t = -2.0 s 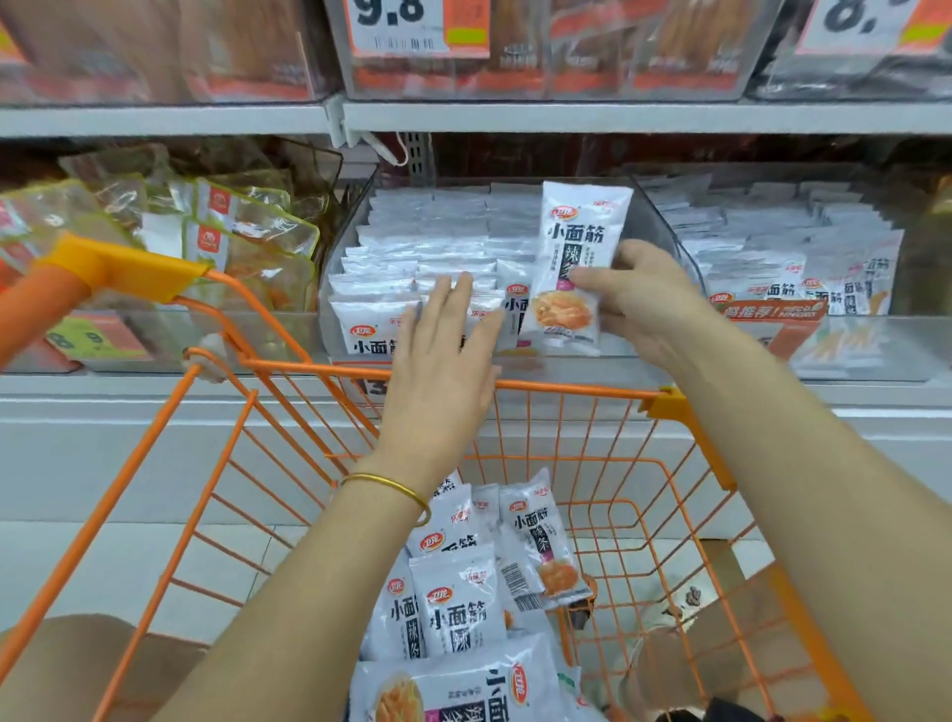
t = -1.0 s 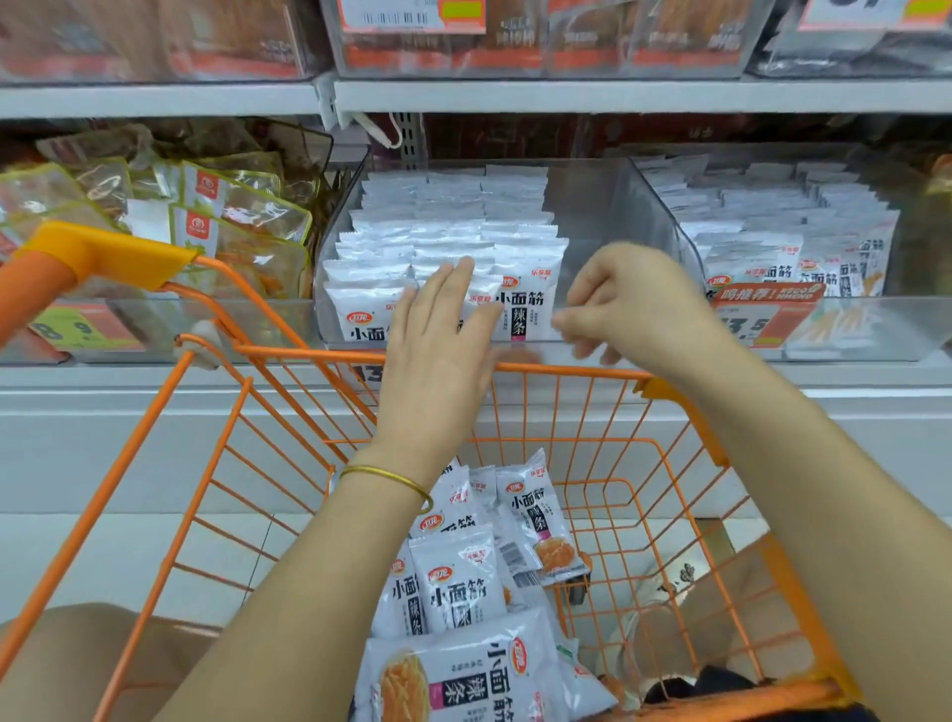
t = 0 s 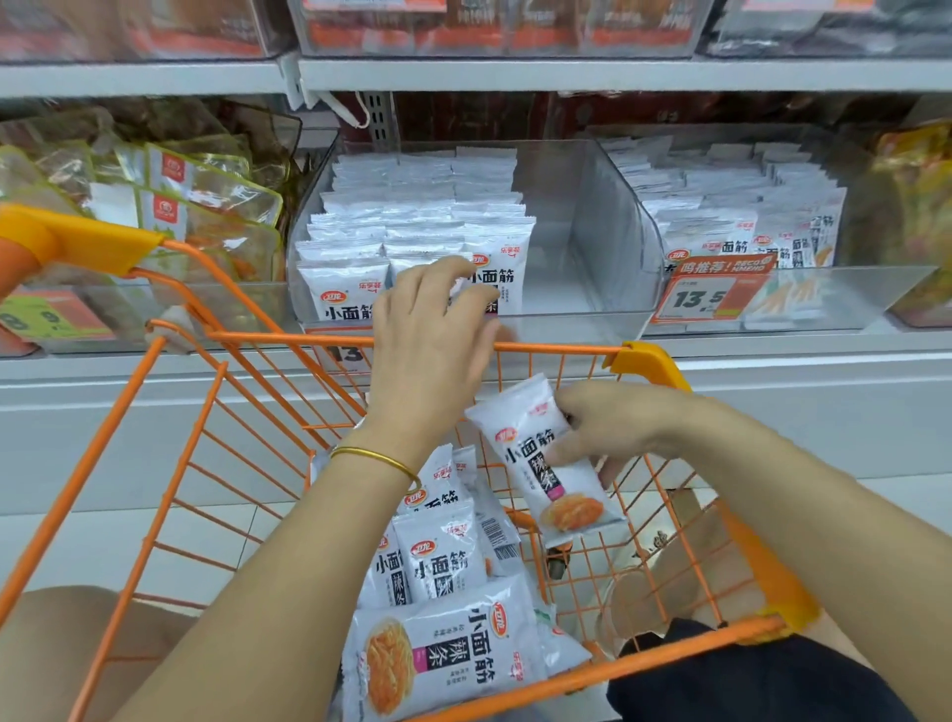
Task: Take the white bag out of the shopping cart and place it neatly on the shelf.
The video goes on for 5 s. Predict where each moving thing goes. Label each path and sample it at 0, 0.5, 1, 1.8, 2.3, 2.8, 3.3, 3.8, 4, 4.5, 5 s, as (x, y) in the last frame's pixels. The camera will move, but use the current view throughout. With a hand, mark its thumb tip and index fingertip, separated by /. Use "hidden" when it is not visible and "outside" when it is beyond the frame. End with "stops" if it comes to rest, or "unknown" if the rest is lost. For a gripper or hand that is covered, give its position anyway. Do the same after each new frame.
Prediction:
white snack bag: (543, 460) (544, 215) (496, 296) (487, 293) (487, 293) hidden hidden hidden hidden hidden hidden
white snack bag: (430, 487) (430, 487) (430, 487) (430, 484) (547, 339) (521, 270) (508, 300) stops
white snack bag: (442, 557) (442, 557) (442, 557) (442, 557) (442, 557) (442, 557) (442, 557) (442, 557) (442, 557) (448, 559) (506, 423)
left hand: (483, 320)/(483, 296) (463, 335)/(451, 285) (464, 332)/(452, 291) (443, 340)/(448, 312) (465, 310)/(460, 292) (459, 346)/(453, 315) (463, 342)/(458, 311) (461, 342)/(456, 312) (460, 347)/(456, 312) (420, 344)/(442, 314) (500, 307)/(498, 301)
right hand: (546, 457)/(536, 443) (548, 232)/(548, 207) (524, 306)/(528, 303) (440, 487)/(465, 480) (557, 285)/(561, 285) (532, 234)/(559, 238) (512, 294)/(533, 293) (518, 291)/(534, 289) (520, 288)/(543, 265) (440, 519)/(462, 503) (527, 365)/(526, 358)

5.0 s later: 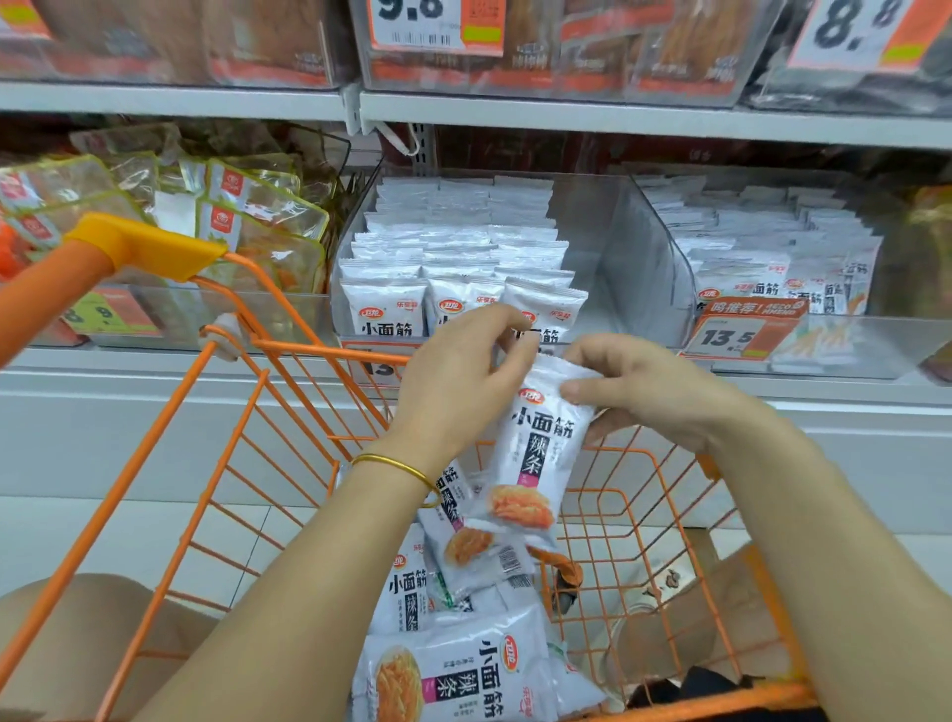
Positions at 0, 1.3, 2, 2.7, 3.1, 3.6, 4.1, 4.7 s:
white snack bag: (535, 450) (596, 244) (569, 217) (573, 220) (573, 220) (573, 220) (573, 220) hidden
white snack bag: (454, 524) (454, 524) (454, 524) (454, 524) (457, 531) (588, 470) (618, 237) (572, 228)
left hand: (535, 336)/(532, 329) (586, 236)/(544, 235) (561, 244)/(551, 219) (493, 352)/(508, 324) (481, 369)/(502, 353) (491, 321)/(506, 288) (572, 274)/(553, 248) (558, 274)/(541, 256)
right hand: (556, 393)/(556, 386) (606, 255)/(618, 242) (576, 239)/(590, 221) (527, 435)/(514, 427) (442, 534)/(460, 491) (586, 460)/(586, 458) (626, 248)/(620, 243) (576, 245)/(590, 242)

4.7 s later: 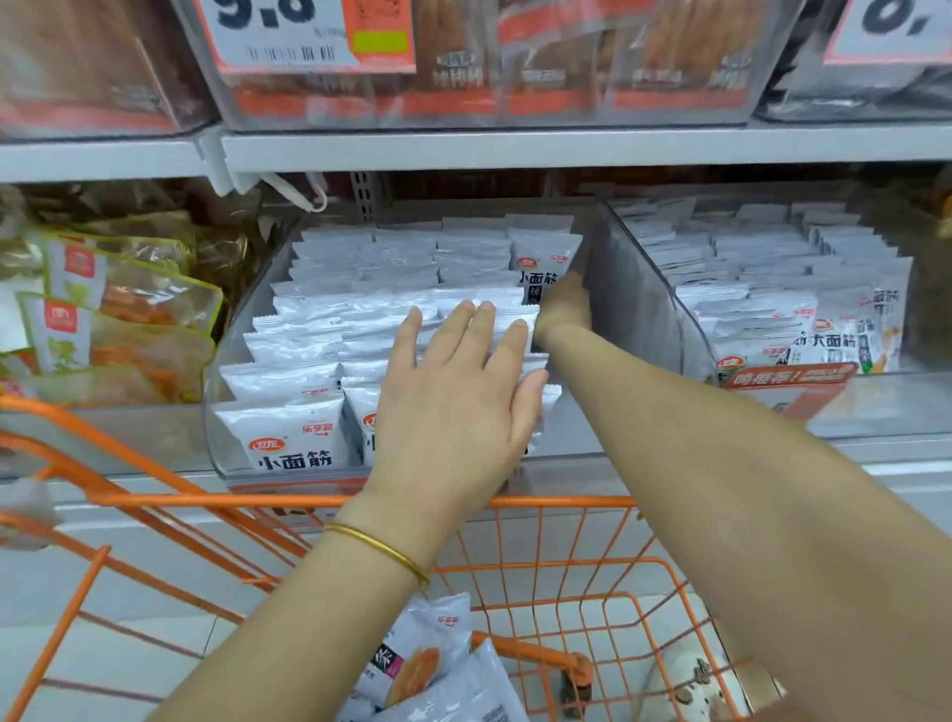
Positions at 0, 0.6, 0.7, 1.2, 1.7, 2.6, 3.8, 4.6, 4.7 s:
white snack bag: (543, 272) (549, 293) (549, 293) (549, 293) (549, 293) (549, 293) hidden hidden hidden
white snack bag: (464, 695) (464, 695) (464, 695) outside (515, 691) (517, 587) (548, 285) (554, 333) (554, 333)
left hand: (526, 364)/(504, 329) (477, 425)/(467, 377) (442, 469)/(445, 426) (413, 542)/(432, 535) (540, 686)/(513, 609) (490, 603)/(469, 510) (511, 358)/(495, 325) (401, 496)/(413, 481) (392, 518)/(406, 502)
right hand: (550, 294)/(566, 286) (595, 320)/(593, 305) (593, 367)/(572, 344) outside/(468, 670) (550, 622)/(533, 622) (600, 557)/(612, 486) (552, 308)/(568, 291) (494, 587)/(482, 573) (437, 684)/(460, 642)

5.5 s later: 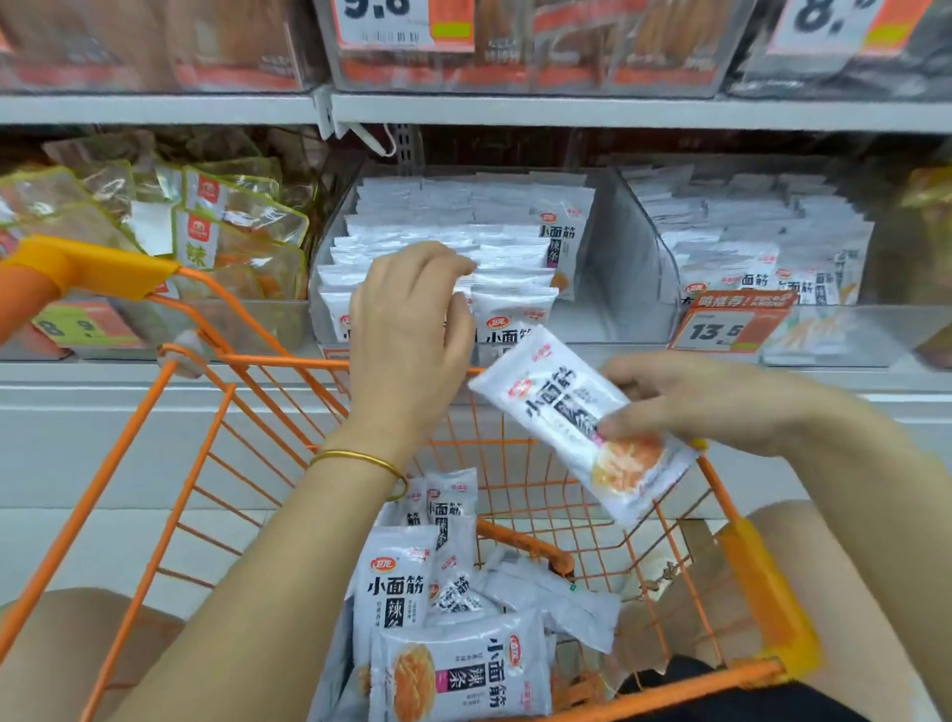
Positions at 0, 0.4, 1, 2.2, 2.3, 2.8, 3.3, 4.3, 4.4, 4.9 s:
white snack bag: (582, 424) (588, 216) (558, 232) (565, 231) (565, 231) (565, 231) (565, 231) hidden hidden hidden
white snack bag: (451, 529) (451, 529) (451, 529) (451, 529) (453, 517) (504, 490) (593, 334) (562, 259) stops
left hand: (451, 295)/(466, 269) (539, 264)/(531, 237) (536, 263)/(528, 234) (426, 359)/(451, 342) (430, 357)/(454, 340) (516, 363)/(511, 361) (562, 214)/(545, 245) (554, 261)/(543, 232) (556, 258)/(541, 234) (519, 316)/(521, 304)
right hand: (588, 442)/(571, 419) (591, 244)/(614, 223) (572, 260)/(581, 248) (472, 561)/(460, 521) (466, 559)/(453, 510) (545, 484)/(514, 474) (573, 342)/(571, 304) (558, 271)/(579, 248) (557, 275)/(583, 252) (586, 336)/(577, 336)

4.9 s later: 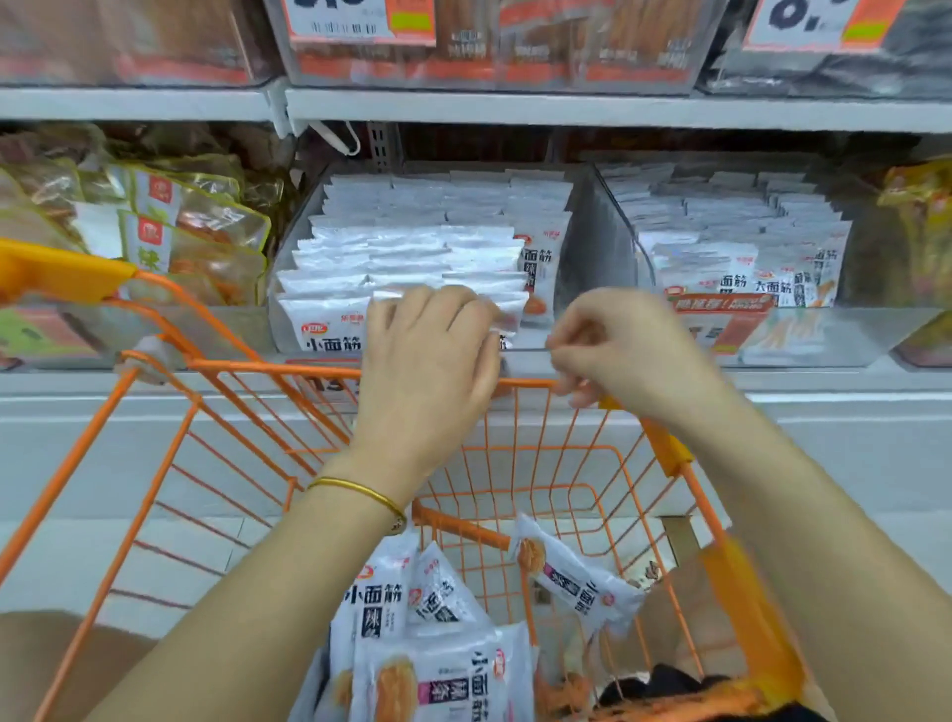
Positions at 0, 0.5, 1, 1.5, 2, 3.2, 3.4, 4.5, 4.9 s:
white snack bag: (574, 579) (569, 586) (550, 505) (593, 274) (549, 269) (538, 293) (538, 293) (538, 293) hidden
white snack bag: (372, 607) (372, 607) (372, 607) (372, 607) (372, 607) (372, 607) (386, 608) (579, 232) (546, 295)
left hand: (486, 331)/(489, 317) (521, 423)/(528, 416) (530, 504)/(500, 489) (522, 287)/(503, 287) (505, 318)/(488, 285) (398, 393)/(411, 373) (417, 391)/(423, 377) (524, 308)/(505, 256) (512, 324)/(496, 289)
right hand: (557, 350)/(547, 350) (558, 571)/(550, 557) (540, 452)/(539, 459) (573, 295)/(570, 279) (550, 281)/(552, 271) (399, 539)/(411, 514) (391, 588)/(410, 571) (571, 241)/(587, 222) (573, 287)/(574, 270)

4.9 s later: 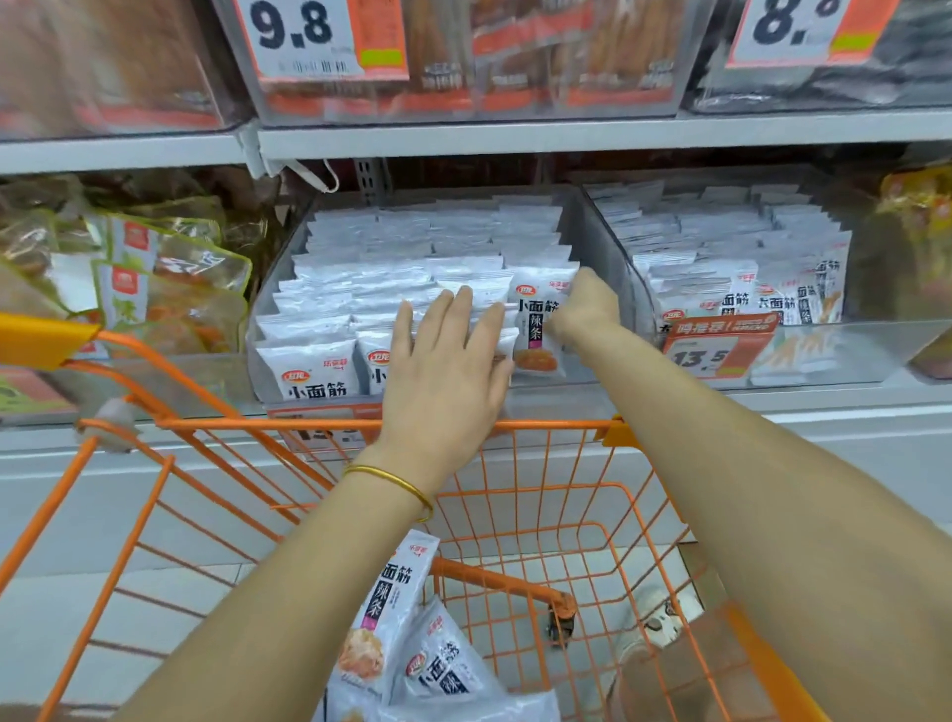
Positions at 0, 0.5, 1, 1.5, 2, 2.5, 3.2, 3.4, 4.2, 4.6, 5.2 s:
white snack bag: (385, 609) (385, 609) (385, 609) (406, 592) (532, 485) (542, 313) (540, 328) (540, 340) (540, 340) (540, 340) hidden
white snack bag: (469, 710) (469, 710) (469, 710) (469, 710) (469, 710) (469, 710) (469, 710) (469, 710) (523, 571) (546, 402) (540, 319)
left hand: (504, 356)/(486, 318) (496, 356)/(485, 309) (378, 410)/(395, 377) (413, 394)/(409, 379) (545, 364)/(504, 364) (501, 370)/(483, 308) (488, 387)/(476, 319) (463, 394)/(452, 342) (501, 617)/(482, 606) (530, 403)/(535, 406) (500, 373)/(497, 304)
right hand: (567, 310)/(567, 292) (558, 321)/(579, 290) (415, 583)/(434, 592) (426, 525)/(418, 516) (530, 452)/(511, 433) (531, 329)/(556, 303) (541, 350)/(563, 336) (577, 310)/(592, 277) (515, 566)/(516, 553) (552, 439)/(545, 410) (564, 342)/(573, 317)

